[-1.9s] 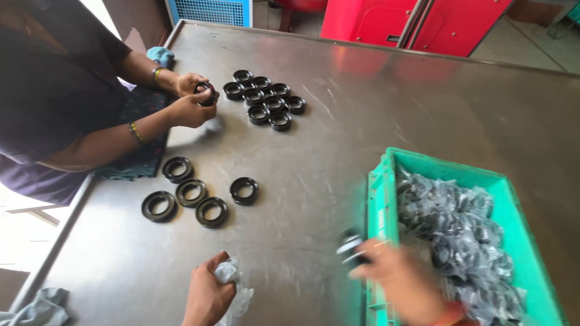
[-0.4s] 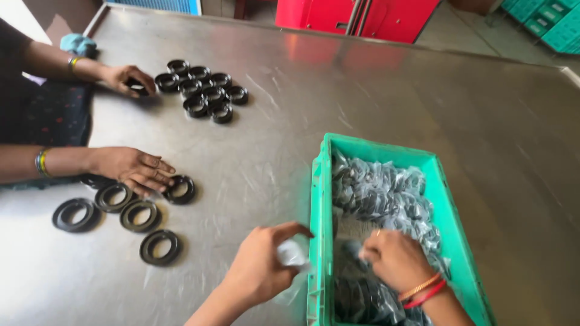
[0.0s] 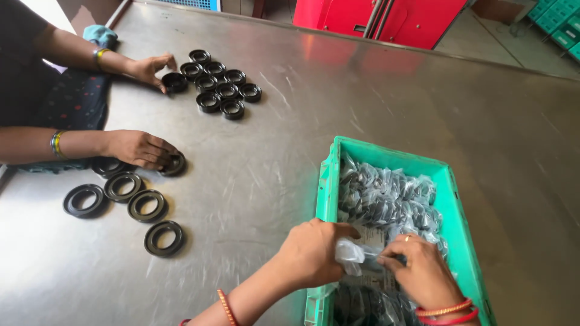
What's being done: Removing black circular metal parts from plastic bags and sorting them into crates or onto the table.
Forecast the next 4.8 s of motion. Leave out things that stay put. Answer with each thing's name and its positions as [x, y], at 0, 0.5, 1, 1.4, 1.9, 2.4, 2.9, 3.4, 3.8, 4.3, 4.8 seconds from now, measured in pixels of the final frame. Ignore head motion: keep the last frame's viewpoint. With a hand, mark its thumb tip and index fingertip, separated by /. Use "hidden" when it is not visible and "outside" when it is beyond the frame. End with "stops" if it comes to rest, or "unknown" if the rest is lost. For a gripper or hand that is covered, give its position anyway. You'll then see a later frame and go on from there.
black metal ring: [165, 238] [165, 238] [165, 238] [165, 238] [165, 238] [160, 238] [122, 228] stops
black metal ring: [370, 260] [364, 260] [369, 266] [373, 270] [411, 235] [241, 274] [184, 241] stops
bunch of clear plastic bags: [346, 255] [367, 240] [373, 257] [369, 254] [283, 235] [165, 274] [138, 253] [196, 249] [245, 269] [347, 276] [321, 251]
left hand: [337, 266]/[353, 236] [349, 241]/[355, 228] [363, 260]/[378, 247] [369, 264]/[379, 245] [265, 236]/[271, 218] [140, 267]/[159, 245] [115, 251]/[116, 226] [184, 253]/[180, 236] [236, 265]/[247, 253] [350, 279]/[360, 243] [367, 255]/[365, 250]
right hand: [385, 253]/[387, 250] [408, 247]/[400, 240] [371, 283]/[366, 248] [396, 251]/[375, 236] [412, 234]/[413, 223] [240, 307]/[233, 300] [201, 252]/[195, 250] [361, 226]/[360, 221] [400, 249]/[403, 246] [395, 246]/[394, 240] [389, 253]/[380, 240]

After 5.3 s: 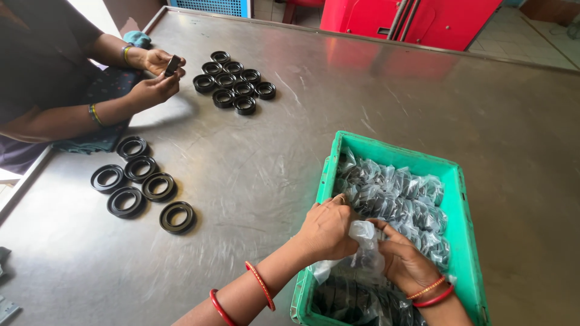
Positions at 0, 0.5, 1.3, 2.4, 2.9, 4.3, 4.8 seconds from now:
black metal ring: [177, 217] [177, 217] [177, 217] [167, 203] hidden [160, 202] [160, 202]
black metal ring: [364, 258] [363, 262] [391, 247] [201, 241] [194, 238] stops
bunch of clear plastic bags: [349, 249] [349, 244] [245, 232] [159, 246] [161, 217] [284, 232] [344, 236]
left hand: [350, 243]/[348, 228] [351, 229]/[351, 220] [236, 203]/[232, 193] [155, 222]/[160, 202] [154, 215]/[151, 198] [287, 218]/[310, 205] [374, 231]/[359, 211]
right hand: [378, 244]/[366, 223] [358, 256]/[352, 228] [376, 240]/[381, 230] [207, 243]/[202, 239] [434, 258]/[438, 251] [387, 234]/[386, 233] [396, 231]/[396, 225]

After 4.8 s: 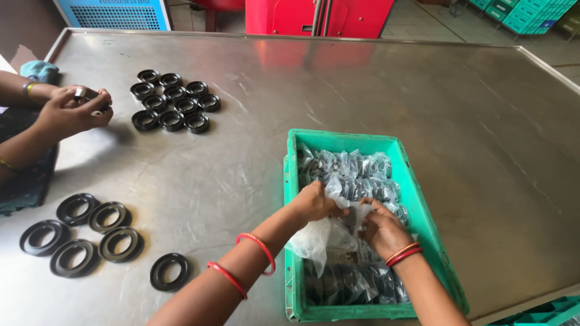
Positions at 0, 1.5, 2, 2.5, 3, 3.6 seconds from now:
black metal ring: [169, 272] [169, 272] [169, 272] [169, 272] [173, 241] [157, 223]
black metal ring: [346, 231] [352, 222] [356, 225] [372, 215] [234, 294] [184, 260]
bunch of clear plastic bags: [322, 226] [335, 230] [326, 225] [219, 259] [164, 287] [143, 265]
left hand: [347, 215]/[330, 199] [334, 214]/[332, 207] [325, 204]/[317, 204] [230, 253]/[224, 234] [161, 263]/[167, 255] [153, 224]/[119, 224]
right hand: [366, 210]/[364, 204] [352, 231]/[345, 214] [358, 226]/[346, 217] [364, 215]/[369, 205] [232, 304]/[227, 293] [185, 251]/[185, 240]

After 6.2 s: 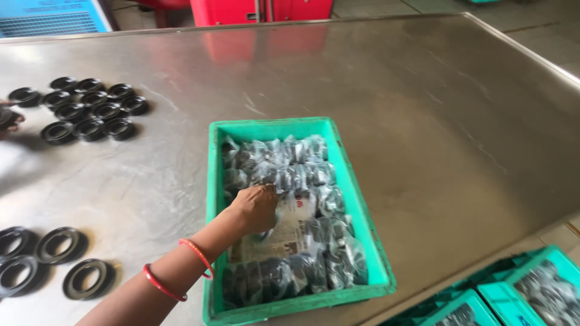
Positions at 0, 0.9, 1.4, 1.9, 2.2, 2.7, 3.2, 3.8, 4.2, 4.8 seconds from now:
black metal ring: [87, 279] [87, 279] [87, 279] [87, 279] [87, 279] [87, 279] [87, 279] [87, 279] [93, 268] [71, 258]
black metal ring: hidden [295, 235] [296, 235] [291, 233] [290, 225] [288, 213] [286, 202] [273, 232] [269, 243] [234, 212]
bunch of clear plastic bags: hidden hidden hidden hidden hidden hidden hidden [172, 202] outside outside
left hand: [269, 215]/[269, 207] [242, 219]/[245, 217] [256, 209]/[261, 205] [279, 218]/[271, 213] [291, 221]/[281, 217] [292, 197]/[281, 205] [266, 204]/[269, 198] [145, 188]/[139, 180] [107, 278]/[86, 256] [89, 270]/[67, 240]
right hand: [522, 319]/[524, 303] [301, 221]/[307, 217] [305, 214]/[313, 214] [295, 206]/[292, 201] [291, 195]/[293, 192] [300, 191]/[296, 183] [296, 193]/[295, 183] [271, 229]/[272, 206] [272, 248]/[260, 224] [243, 233]/[236, 188]

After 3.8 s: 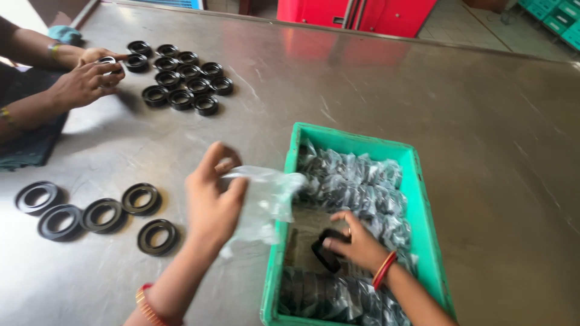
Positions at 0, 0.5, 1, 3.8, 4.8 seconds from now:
black metal ring: [158, 237] [161, 233] [144, 216] [119, 190] [119, 190]
black metal ring: [330, 250] [323, 259] [308, 223] [136, 226] [136, 226]
black metal ring: hidden hidden hidden [334, 241] [311, 253]
bunch of clear plastic bags: [260, 201] [142, 285] [107, 276] hidden [285, 201]
left hand: [239, 181]/[236, 172] [170, 246]/[157, 220] [155, 232]/[143, 199] unknown
right hand: [327, 246]/[332, 222] [323, 264]/[315, 236] [309, 247]/[308, 198] [349, 235]/[350, 234] [364, 269]/[369, 255]

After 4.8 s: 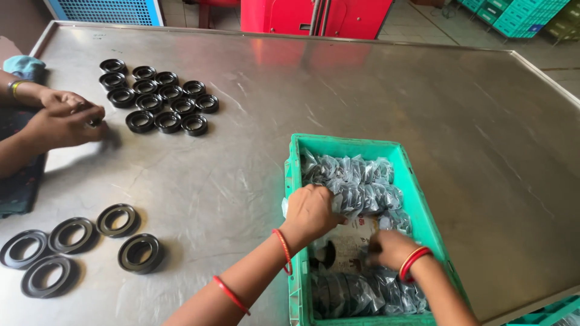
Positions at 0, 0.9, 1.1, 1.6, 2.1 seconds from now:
black metal ring: [323, 253] hidden hidden [352, 244] [363, 233]
bunch of clear plastic bags: [290, 206] [331, 256] [360, 240] [340, 244] [348, 239]
left hand: [341, 219]/[327, 207] [362, 241]/[355, 220] [360, 233]/[355, 220] [358, 219]/[350, 208] [347, 197]/[338, 191]
right hand: [369, 260]/[372, 246] [371, 232]/[368, 227] [377, 220]/[379, 219] [363, 240]/[363, 216] [360, 253]/[359, 208]

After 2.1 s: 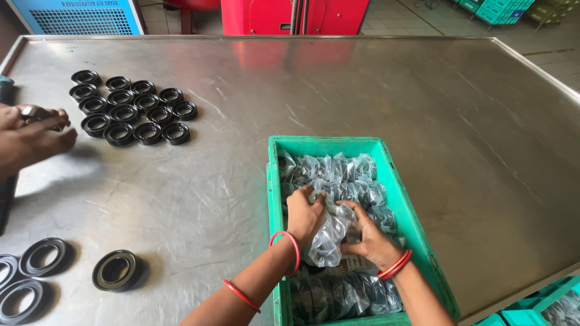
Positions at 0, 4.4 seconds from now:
bunch of clear plastic bags: [326, 237] outside
left hand: [322, 195]/[314, 190] outside/[367, 317]
right hand: [337, 251]/[336, 205] outside

